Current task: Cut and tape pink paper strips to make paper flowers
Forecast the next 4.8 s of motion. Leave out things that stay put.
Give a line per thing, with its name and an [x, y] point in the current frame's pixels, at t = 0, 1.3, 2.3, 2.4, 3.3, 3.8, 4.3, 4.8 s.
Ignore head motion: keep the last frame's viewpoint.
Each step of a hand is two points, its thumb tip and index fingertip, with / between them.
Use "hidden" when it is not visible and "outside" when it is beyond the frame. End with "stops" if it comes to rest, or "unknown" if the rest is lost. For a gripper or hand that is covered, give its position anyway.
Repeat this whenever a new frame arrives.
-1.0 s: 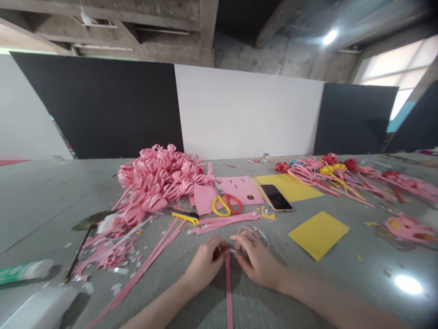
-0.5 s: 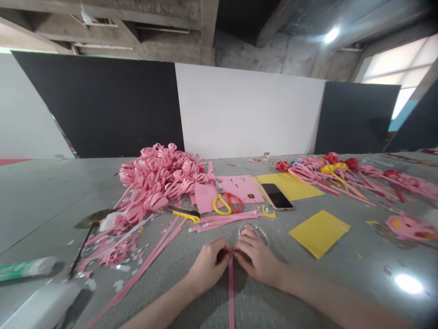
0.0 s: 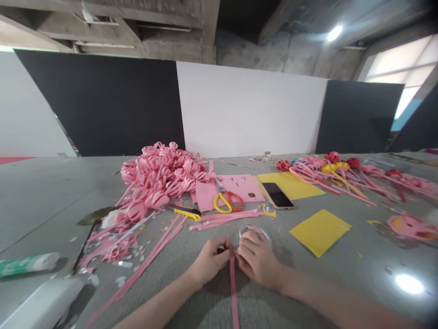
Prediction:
pink paper strip: [233, 291] [249, 278] [245, 255] [240, 245] [244, 275] [249, 282] [231, 282] [232, 285]
left hand: [232, 253]/[232, 256] [223, 232]/[222, 230] [239, 255]/[234, 234] [229, 243]/[225, 227] [229, 245]/[230, 239] [231, 239]/[229, 238] [232, 241]/[230, 251] [234, 248]/[233, 253]
right hand: [240, 254]/[241, 260] [236, 253]/[238, 241] [245, 230]/[248, 227] [249, 226]/[250, 226] [239, 250]/[241, 243] [237, 260]/[236, 251] [242, 244]/[233, 243] [239, 244]/[236, 217]

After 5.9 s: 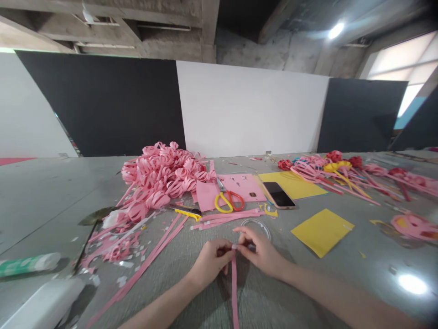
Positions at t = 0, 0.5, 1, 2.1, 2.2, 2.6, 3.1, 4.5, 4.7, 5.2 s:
pink paper strip: [234, 288] [234, 288] [235, 288] [233, 289] [232, 289] [233, 291] [233, 291] [265, 184] [245, 208] [230, 218]
left hand: [238, 251]/[238, 256] [238, 249]/[238, 255] [237, 252]/[237, 258] [231, 250]/[233, 255] [229, 251]/[234, 256] [228, 260]/[234, 264] [235, 250]/[232, 258] [251, 185]/[252, 158] [225, 207]/[226, 183] [194, 213]/[199, 213]
right hand: [240, 247]/[233, 233] [239, 245]/[234, 233] [240, 247]/[234, 234] [240, 250]/[238, 254] [240, 250]/[238, 255] [242, 259]/[241, 262] [241, 255]/[242, 263] [239, 257]/[236, 262] stops

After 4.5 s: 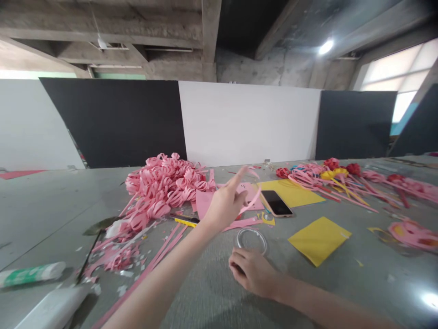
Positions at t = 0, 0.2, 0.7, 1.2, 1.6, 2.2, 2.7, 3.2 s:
pink paper strip: [257, 194] [242, 216] [228, 227] [229, 228] [229, 228] [228, 227] [231, 227] [232, 227]
left hand: [244, 194]/[244, 169] [222, 216]/[223, 192] [193, 222]/[198, 222] [201, 224]/[207, 225] [207, 223]/[217, 204] [198, 222]/[200, 224] [209, 222]/[211, 225] [209, 228]/[219, 220]

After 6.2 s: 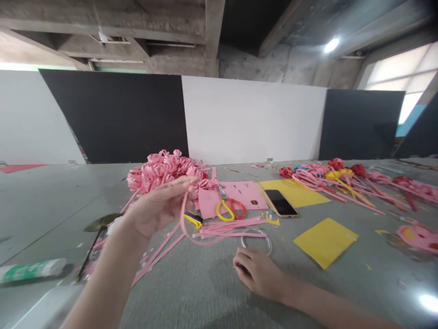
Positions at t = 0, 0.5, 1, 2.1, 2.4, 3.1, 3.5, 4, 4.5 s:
pink paper strip: [188, 234] [214, 283] [234, 282] [236, 284] [234, 286] [237, 288] stops
thin roll of tape: [256, 242] [266, 242] stops
left hand: [190, 187]/[194, 182] [238, 246]/[237, 243] [243, 247]/[239, 247] [240, 248]/[239, 248] [243, 248]/[239, 248] [242, 249]/[241, 249] [240, 247]/[243, 250] [235, 248]/[237, 252] [237, 247]/[236, 251]
right hand: [239, 266]/[237, 272] [248, 245]/[241, 244] [249, 239]/[241, 236] [247, 243]/[242, 224] [247, 243]/[241, 226] [247, 245]/[240, 230] [247, 246]/[240, 232] [244, 248]/[242, 253] [244, 250]/[243, 256]

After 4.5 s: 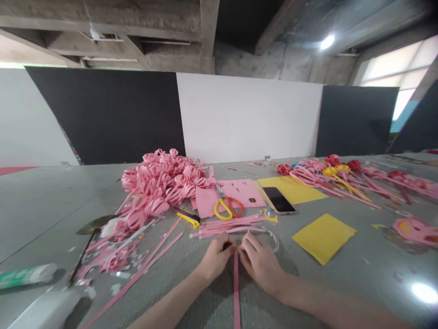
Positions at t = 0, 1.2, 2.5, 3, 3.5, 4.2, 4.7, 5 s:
pink paper strip: [236, 288] [246, 281] [241, 278] [238, 293] [230, 294] [231, 297] [231, 297] [237, 299]
left hand: [235, 246]/[234, 250] [216, 219]/[229, 227] [228, 277]/[236, 280] [230, 250]/[229, 262] [232, 264]/[236, 263] [233, 267]/[238, 263] [237, 264]/[239, 269] [237, 270]/[237, 272]
right hand: [243, 248]/[241, 255] [239, 248]/[243, 242] [240, 249]/[246, 244] [238, 274]/[238, 267] [241, 251]/[231, 242] [239, 257]/[232, 237] [239, 256]/[232, 239] [239, 257]/[230, 242]

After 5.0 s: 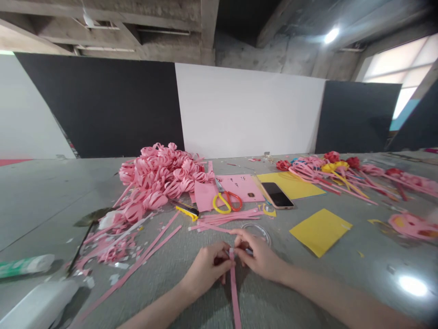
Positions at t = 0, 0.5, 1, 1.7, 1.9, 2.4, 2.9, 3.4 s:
pink paper strip: [234, 289] [232, 290] [230, 289] [230, 291] [228, 291] [228, 291] [223, 284] [224, 285]
left hand: [235, 262]/[234, 263] [232, 262]/[231, 266] [232, 257]/[233, 265] [230, 254]/[232, 261] [227, 253]/[228, 261] [227, 257]/[228, 264] [223, 240]/[219, 250] [224, 241]/[218, 251]
right hand: [236, 249]/[229, 235] [238, 251]/[228, 237] [238, 251]/[228, 239] [237, 257]/[228, 244] [237, 257]/[228, 242] [238, 258]/[238, 264] [241, 259]/[239, 266] [237, 258]/[234, 263]

